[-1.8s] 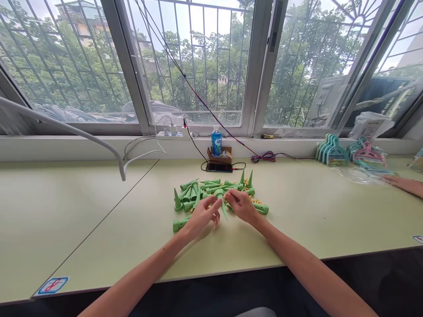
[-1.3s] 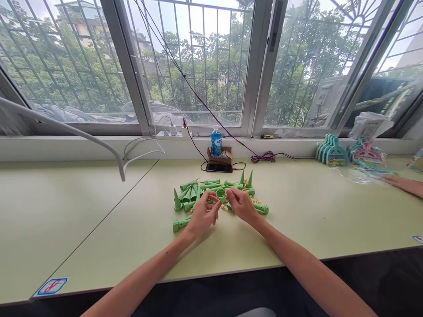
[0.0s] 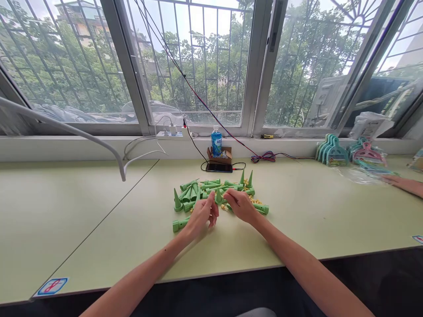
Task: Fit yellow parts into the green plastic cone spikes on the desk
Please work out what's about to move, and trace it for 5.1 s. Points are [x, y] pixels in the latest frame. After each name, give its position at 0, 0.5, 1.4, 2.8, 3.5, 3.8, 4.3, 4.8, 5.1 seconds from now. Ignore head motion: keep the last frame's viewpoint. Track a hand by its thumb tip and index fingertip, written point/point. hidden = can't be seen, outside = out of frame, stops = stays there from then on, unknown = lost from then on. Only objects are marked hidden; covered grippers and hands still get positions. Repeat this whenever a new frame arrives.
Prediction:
left hand: [215, 193]/[216, 214] [224, 204]/[222, 211] [214, 192]/[224, 210] [221, 197]/[220, 200] [221, 197]/[224, 211] [221, 196]/[225, 212] [228, 205]/[219, 210] [225, 203]/[219, 207] [225, 203]/[220, 207]

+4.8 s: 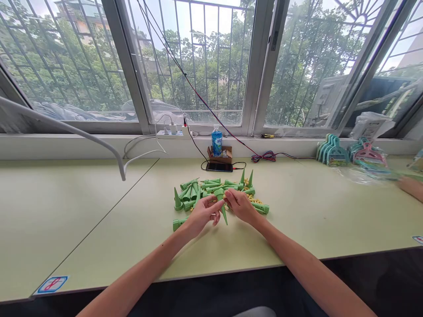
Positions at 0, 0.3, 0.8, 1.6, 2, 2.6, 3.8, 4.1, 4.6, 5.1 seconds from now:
left hand: [225, 202]/[219, 206] [225, 203]/[220, 206] [228, 206]/[217, 206] [215, 191]/[224, 214] [216, 192]/[226, 213] [221, 199]/[221, 210] [221, 195]/[225, 210] [227, 206]/[221, 208] [227, 204]/[221, 199] [216, 192]/[226, 211]

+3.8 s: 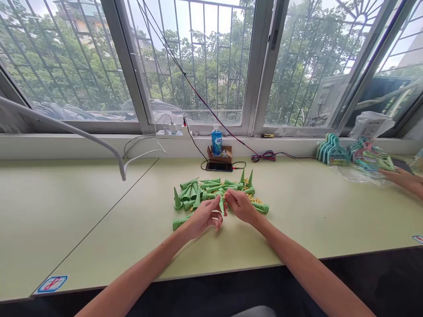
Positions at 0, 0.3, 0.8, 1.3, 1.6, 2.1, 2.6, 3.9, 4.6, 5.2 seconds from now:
green plastic cone spike: [221, 203] [223, 203] [222, 196] [220, 197] [220, 199] [219, 197] [221, 193] [220, 199] [221, 199] [223, 194]
left hand: [221, 194]/[225, 210] [227, 205]/[222, 208] [227, 203]/[221, 199] [216, 191]/[226, 211] [218, 193]/[225, 208] [224, 204]/[224, 198] [217, 193]/[217, 212] [224, 201]/[218, 193] [219, 195]/[223, 204] [220, 198]/[219, 197]

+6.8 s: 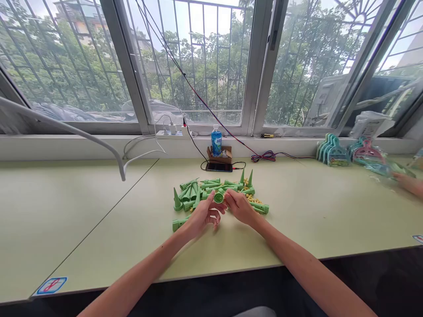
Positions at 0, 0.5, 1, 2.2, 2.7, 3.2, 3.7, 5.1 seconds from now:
left hand: [216, 192]/[224, 210] [225, 204]/[225, 201] [224, 204]/[225, 194] [223, 200]/[220, 211] [226, 206]/[220, 208] [215, 191]/[222, 212] [227, 205]/[224, 203] [226, 205]/[220, 200]

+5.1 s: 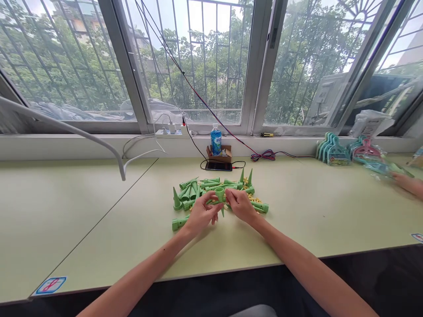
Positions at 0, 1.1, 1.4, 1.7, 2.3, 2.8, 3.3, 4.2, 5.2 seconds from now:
left hand: [226, 204]/[219, 199] [216, 192]/[224, 207] [220, 197]/[224, 205] [228, 208]/[224, 201] [218, 193]/[219, 207] [220, 195]/[220, 210] [225, 203]/[218, 201] [224, 201]/[217, 199] [214, 191]/[224, 216]

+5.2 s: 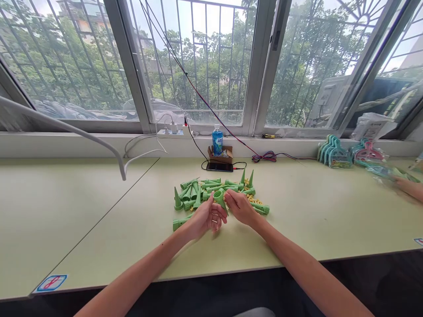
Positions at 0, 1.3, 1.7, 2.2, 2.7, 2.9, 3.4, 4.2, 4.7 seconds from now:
left hand: [215, 191]/[225, 217] [224, 203]/[223, 209] [227, 207]/[226, 202] [222, 205]/[227, 196] [220, 197]/[220, 199] [218, 193]/[218, 206] [222, 196]/[224, 216] [226, 206]/[220, 200] [224, 205]/[225, 201]

